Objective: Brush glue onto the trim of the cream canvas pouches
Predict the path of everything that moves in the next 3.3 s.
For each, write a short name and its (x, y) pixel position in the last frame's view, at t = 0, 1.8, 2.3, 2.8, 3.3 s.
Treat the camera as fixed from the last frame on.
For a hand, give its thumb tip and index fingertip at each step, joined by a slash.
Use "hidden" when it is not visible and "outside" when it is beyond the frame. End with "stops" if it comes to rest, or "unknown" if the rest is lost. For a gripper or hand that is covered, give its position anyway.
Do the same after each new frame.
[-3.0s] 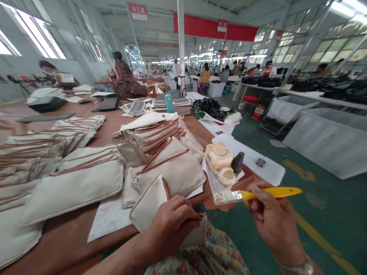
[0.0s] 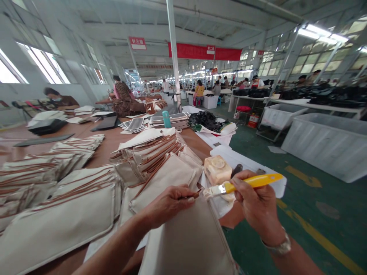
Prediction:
yellow-handled glue brush: (241, 184) hidden (222, 191) (217, 188) (218, 198)
cream canvas pouch with brown trim: (186, 241) (151, 219) (156, 229) (161, 242) (161, 256)

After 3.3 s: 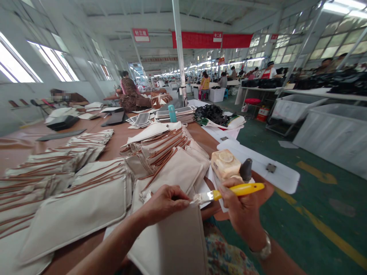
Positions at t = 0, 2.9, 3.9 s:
yellow-handled glue brush: (228, 192) hidden (265, 184)
cream canvas pouch with brown trim: (171, 243) (76, 220) (76, 220)
cream canvas pouch with brown trim: (177, 171) (179, 185) (191, 241)
left hand: (190, 205)/(189, 206) (184, 164)/(181, 164) (202, 214)/(190, 217)

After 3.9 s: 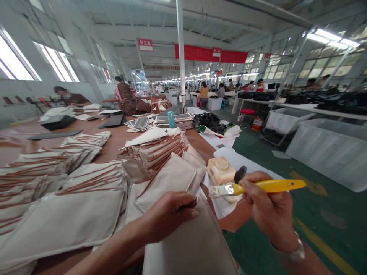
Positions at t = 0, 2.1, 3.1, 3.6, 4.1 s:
yellow-handled glue brush: (256, 187) (259, 191) (267, 201) (240, 195) (261, 195)
cream canvas pouch with brown trim: (186, 244) (164, 216) (174, 233) (182, 246) (186, 248)
right hand: (243, 181)/(243, 188) (253, 185)/(253, 189) (257, 196)/(258, 197) (235, 189)/(235, 194) (247, 187)/(245, 192)

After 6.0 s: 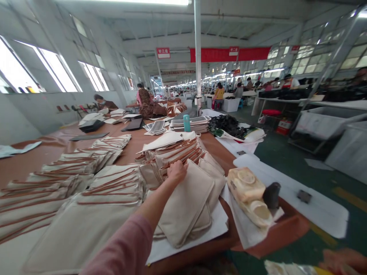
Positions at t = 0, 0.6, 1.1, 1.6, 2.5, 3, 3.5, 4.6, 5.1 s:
yellow-handled glue brush: hidden (364, 248) (336, 232) (355, 238) outside (310, 229) (293, 210) (306, 238) (267, 227)
cream canvas pouch with brown trim: (185, 200) (205, 205) outside outside outside (239, 237) (173, 229) (177, 231) (192, 265)
left hand: (188, 165)/(184, 167) (207, 187)/(205, 185) (243, 266)/(235, 253) (242, 268)/(233, 262) outside (271, 230)/(237, 191) unknown

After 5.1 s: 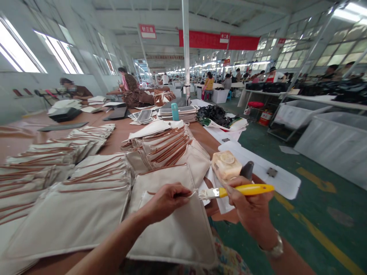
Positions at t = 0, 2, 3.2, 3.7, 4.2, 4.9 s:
yellow-handled glue brush: (234, 191) hidden (272, 203) (246, 194) (260, 190) (251, 212)
cream canvas pouch with brown trim: (175, 229) (130, 233) (65, 230) stops
cream canvas pouch with brown trim: (152, 183) (152, 183) (171, 195) (176, 235) (184, 242) (181, 251)
left hand: (189, 201)/(193, 202) (70, 212)/(65, 211) (186, 173)/(184, 176) (199, 204)/(197, 207) (204, 216)/(206, 217) (209, 233)/(202, 230)

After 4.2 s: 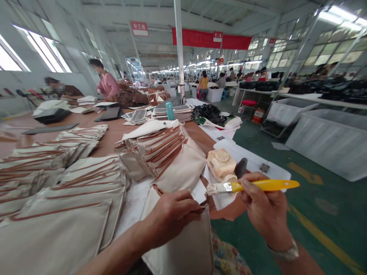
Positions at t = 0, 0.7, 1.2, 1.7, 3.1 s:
yellow-handled glue brush: (252, 186) (244, 207) (276, 192) (252, 199) (239, 187)
cream canvas pouch with brown trim: (181, 241) (177, 249) (185, 209) (176, 208) (195, 230)
left hand: (199, 214)/(201, 214) (205, 230)/(198, 228) (208, 179)/(195, 180) unknown
right hand: (241, 181)/(240, 184) (233, 198)/(234, 205) (271, 185)/(269, 188) (259, 197)/(252, 196) (232, 180)/(236, 186)

